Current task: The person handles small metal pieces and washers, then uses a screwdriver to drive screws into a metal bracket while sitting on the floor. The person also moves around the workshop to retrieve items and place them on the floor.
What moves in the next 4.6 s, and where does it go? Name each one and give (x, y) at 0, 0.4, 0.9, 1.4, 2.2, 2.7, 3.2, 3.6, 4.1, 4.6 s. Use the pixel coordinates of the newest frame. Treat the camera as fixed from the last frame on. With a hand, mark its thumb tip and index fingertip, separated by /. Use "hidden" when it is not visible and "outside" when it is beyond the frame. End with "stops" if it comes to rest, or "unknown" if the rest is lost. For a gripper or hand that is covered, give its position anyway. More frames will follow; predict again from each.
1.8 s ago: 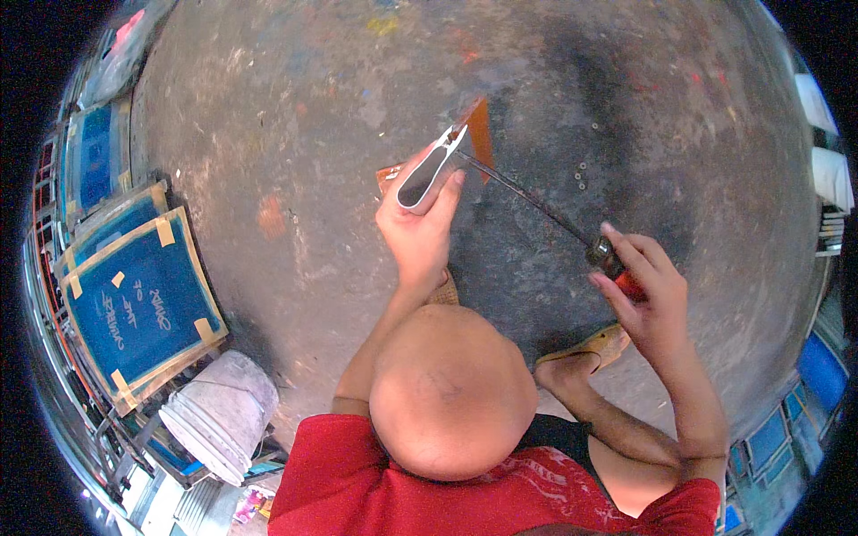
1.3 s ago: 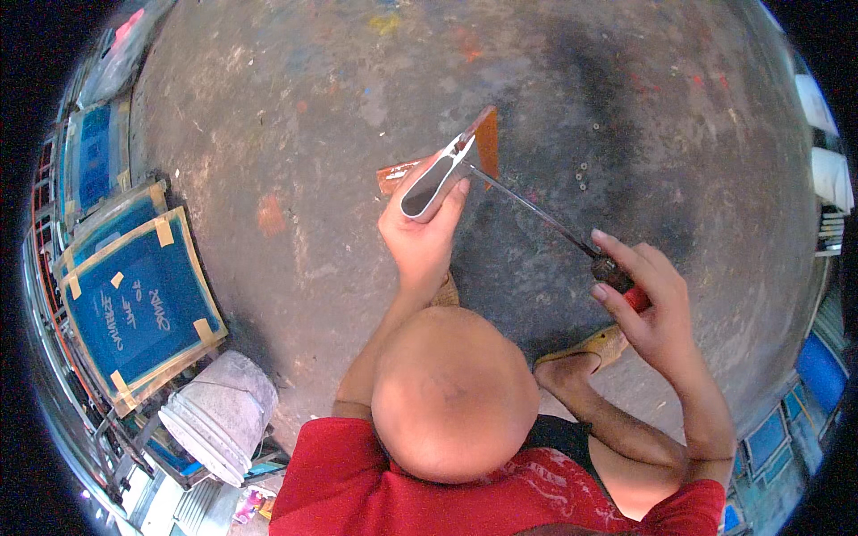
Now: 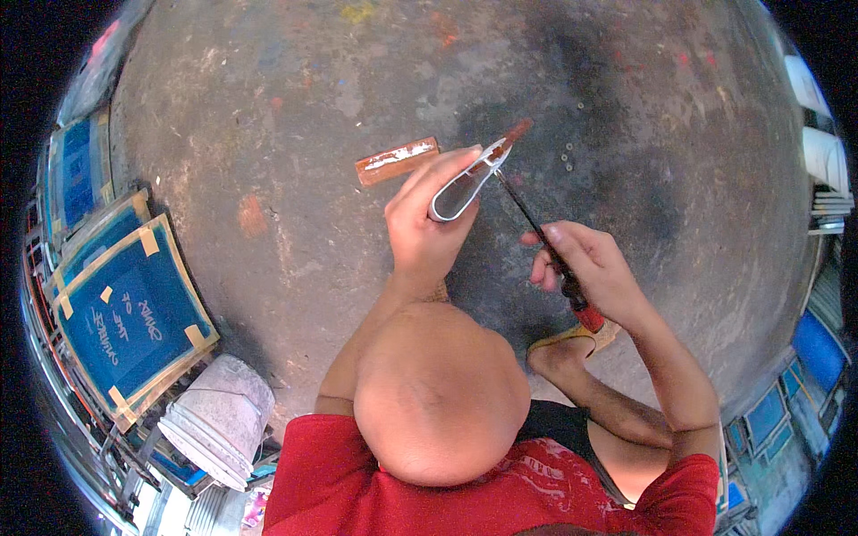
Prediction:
aluminum squeegee with orange rubber blade: (477, 174) (485, 180) (498, 188) (493, 188) (479, 189) (473, 183) (493, 235) (476, 259) (441, 247) (461, 272)
long screwdriver with red and black handle: (563, 271) (559, 276) (555, 278) (552, 227) hidden hidden (531, 269) stops
small metal screw: (497, 172) (503, 181) (509, 191) (499, 189) (485, 188) hidden hidden hidden (492, 202) (492, 202)
left hand: (477, 186)/(471, 154) (484, 190)/(483, 157) (489, 199)/(494, 168) (481, 201)/(487, 169) (454, 203)/(451, 171) (451, 198)/(447, 169) (477, 191)/(464, 175) (477, 233)/(466, 207) (421, 203)/(407, 182) (497, 188)/(496, 178)
right hand: (541, 242)/(536, 241) (532, 231)/(531, 241) (539, 210)/(522, 212) (525, 222)/(525, 220) (494, 190)/(495, 182) (483, 199)/(482, 200) (527, 157)/(484, 169) (508, 201)/(479, 204) (519, 195)/(511, 192) (514, 183)/(505, 193)

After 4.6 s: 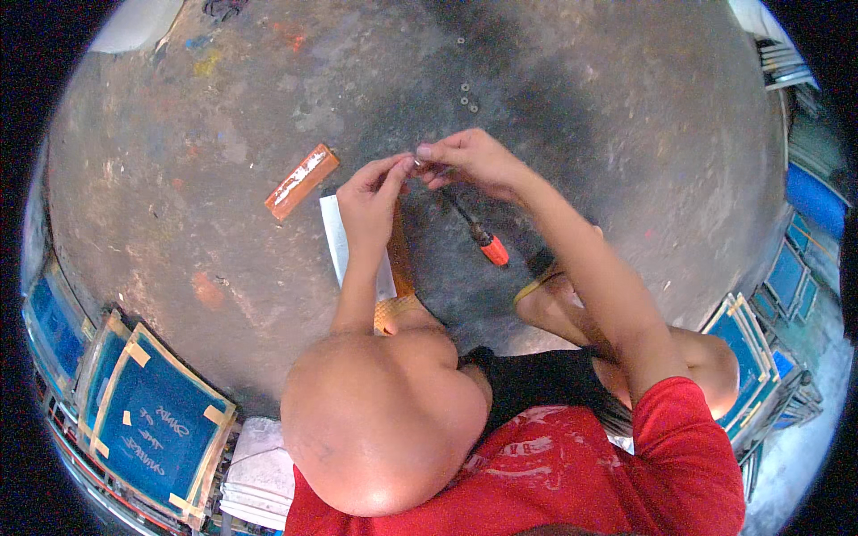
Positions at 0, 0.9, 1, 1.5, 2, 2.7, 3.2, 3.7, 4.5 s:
small silver sleeve nut: (418, 163) (379, 127) (383, 123) (381, 124) (384, 144) (392, 135) (400, 142) (404, 144) (408, 152)
small metal washer: (461, 40) (399, 113) (390, 124) (385, 125) (388, 144) (401, 137) (410, 132) (404, 135) (409, 145)
left hand: (401, 164)/(400, 154) (361, 137)/(368, 124) (362, 133)/(367, 118) (369, 135)/(370, 127) (373, 150)/(369, 142) (369, 147)/(357, 119) (374, 159)/(359, 139) (378, 159)/(358, 140) (381, 168)/(365, 148)
right hand: (419, 151)/(417, 163) (410, 98)/(402, 98) (403, 120)/(394, 116) (391, 127)/(387, 118) (396, 143)/(388, 134) (427, 135)/(417, 123) (423, 132)/(415, 125) (417, 144)/(412, 132) (423, 152)/(414, 142)

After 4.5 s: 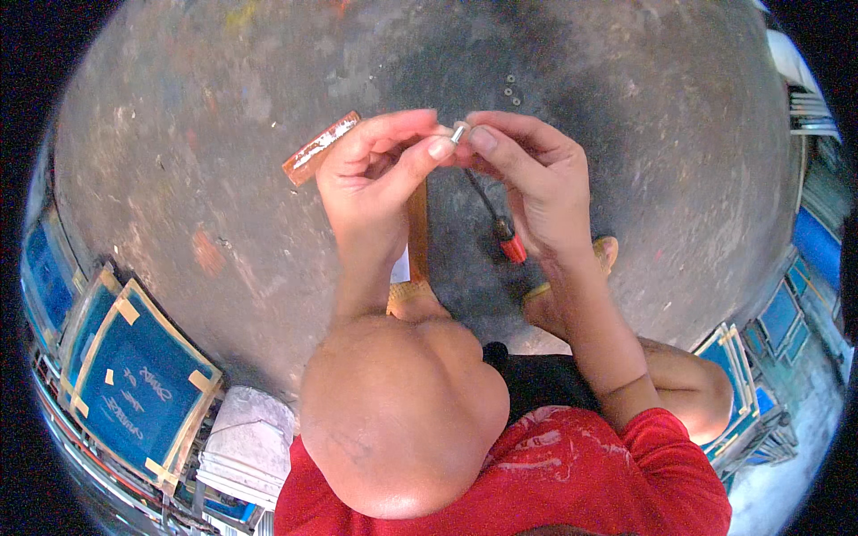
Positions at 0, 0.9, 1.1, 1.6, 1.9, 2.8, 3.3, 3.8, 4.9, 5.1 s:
aluminum squeegee with orange rubber blade: (410, 253) (410, 253) (410, 253) (410, 253) (410, 253) (410, 253) (410, 253) (382, 224) (496, 201) (465, 192)
small silver sleeve nut: (457, 134) (474, 141) (476, 143) (477, 150) (463, 147) (469, 129) hidden hidden (476, 187) (431, 221)
small metal washer: (461, 126) (476, 135) (476, 136) (469, 138) (465, 139) (469, 134) hidden hidden hidden hidden
left hand: (424, 145)/(409, 122) (451, 153)/(447, 126) (454, 153)/(452, 127) (455, 161)/(456, 142) (438, 156)/(437, 140) (443, 139)/(438, 133) (369, 130)/(374, 112) (333, 229)/(339, 225) (458, 203)/(447, 186) (427, 228)/(413, 214)
right hand: (476, 137)/(466, 124) (487, 140)/(473, 129) (485, 144)/(477, 133) (489, 162)/(490, 143) (469, 169)/(473, 147) (479, 144)/(484, 127) (392, 121)/(394, 97) (412, 215)/(435, 215) (528, 193)/(504, 162) (517, 203)/(485, 171)

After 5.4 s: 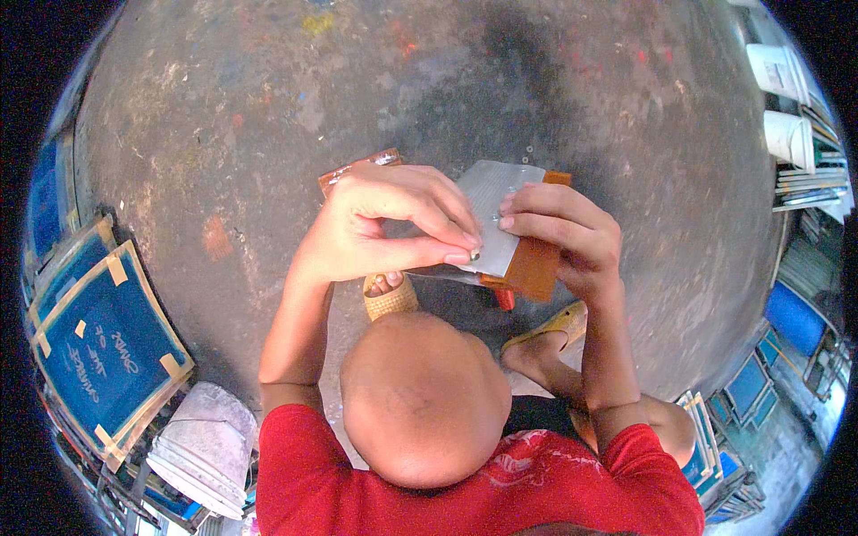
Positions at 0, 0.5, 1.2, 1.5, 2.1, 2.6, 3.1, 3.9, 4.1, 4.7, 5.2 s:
aluminum squeegee with orange rubber blade: (496, 229) (496, 232) (477, 228) (487, 240) (389, 205) (412, 199) (433, 176) (464, 202) (469, 200) (474, 209) (474, 207)
left hand: (466, 260)/(468, 247) (465, 277)/(482, 239) (483, 239)/(477, 202) (497, 246)/(485, 205) (348, 194)/(341, 184) (372, 192)/(362, 176) (440, 190)/(410, 158) (470, 208)/(456, 178) (473, 210)/(462, 177) (470, 217)/(462, 188) (475, 220)/(466, 187)
right hand: (526, 249)/(511, 220) (524, 243)/(517, 214) (507, 233)/(507, 193) (512, 246)/(509, 218) (465, 215)/(466, 204) (483, 183)/(485, 175) (452, 189)/(458, 179) (483, 200)/(496, 176) (487, 200)/(492, 180) (489, 212)/(495, 187) (493, 214)/(506, 197)

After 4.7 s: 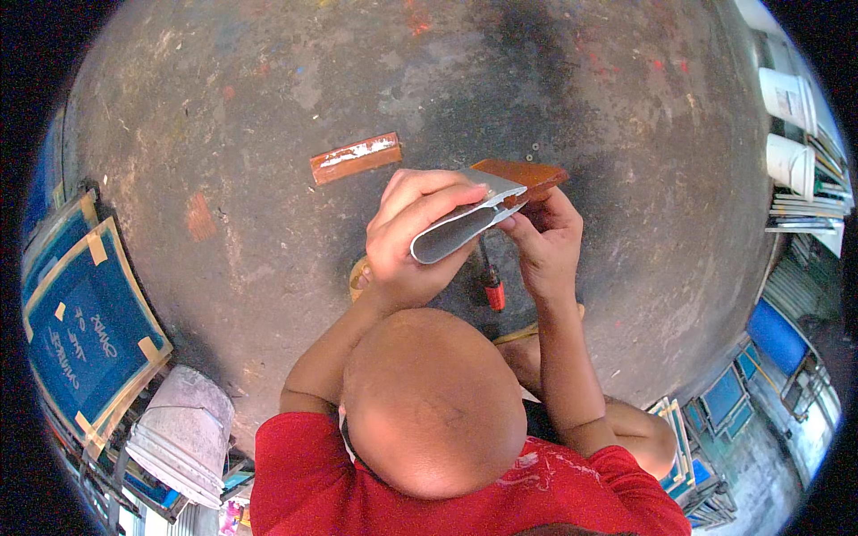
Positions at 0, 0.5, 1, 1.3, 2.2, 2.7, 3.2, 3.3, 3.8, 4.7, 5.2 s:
aluminum squeegee with orange rubber blade: (484, 212) (485, 209) (486, 210) (494, 216) (490, 209) (475, 195) (422, 199) (411, 195) (440, 194) stops
long screwdriver with red and black handle: (488, 272) (488, 272) (488, 272) (488, 272) (488, 272) (488, 272) (488, 272) (489, 272) (558, 304) (537, 308) (534, 308)
small metal screw: hidden hidden hidden hidden hidden (488, 209) (382, 161) (370, 158) hidden hidden hidden
left hand: (475, 217)/(472, 186) (480, 220)/(476, 186) (478, 221)/(475, 185) (479, 226)/(478, 193) (486, 223)/(486, 183) (479, 210)/(467, 174) (388, 175)/(381, 164) (376, 173)/(368, 161) (423, 187)/(404, 163) (453, 214)/(436, 179) (452, 213)/(434, 174)
right hand: (495, 214)/(503, 187) (499, 216)/(514, 199) (499, 220)/(516, 210) (503, 227)/(522, 219) (506, 219)/(522, 214) (495, 211)/(506, 204) (496, 289)/(517, 277) (487, 294)/(510, 280) (544, 341)/(554, 316) (546, 344)/(562, 315) (542, 350)/(555, 314)

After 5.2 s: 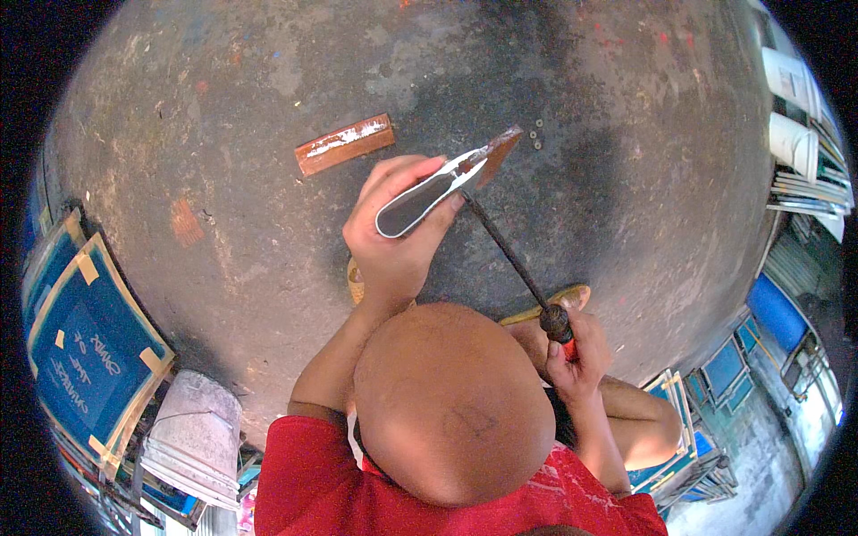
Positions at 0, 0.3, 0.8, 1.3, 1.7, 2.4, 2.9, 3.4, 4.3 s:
aluminum squeegee with orange rubber blade: (444, 184) (444, 182) (439, 185) (449, 188) (465, 193) (444, 188) (432, 181) (435, 177) (445, 187)
long screwdriver with red and black handle: (547, 310) (544, 311) (547, 319) (569, 319) (556, 336) (552, 338) (553, 333) (547, 335) (557, 341)
left hand: (453, 203)/(431, 161) (448, 204)/(429, 164) (448, 202)/(423, 164) (456, 194)/(437, 161) (470, 191)/(457, 163) (447, 193)/(429, 161) (429, 191)/(400, 154) (436, 187)/(412, 152) (442, 200)/(424, 162)
right hand: (551, 339)/(564, 304) (555, 341)/(554, 309) (583, 333)/(557, 315) (579, 363)/(600, 328) (552, 372)/(589, 342) (578, 366)/(576, 335) (555, 369)/(587, 333) (551, 368)/(581, 324) (554, 365)/(588, 337)

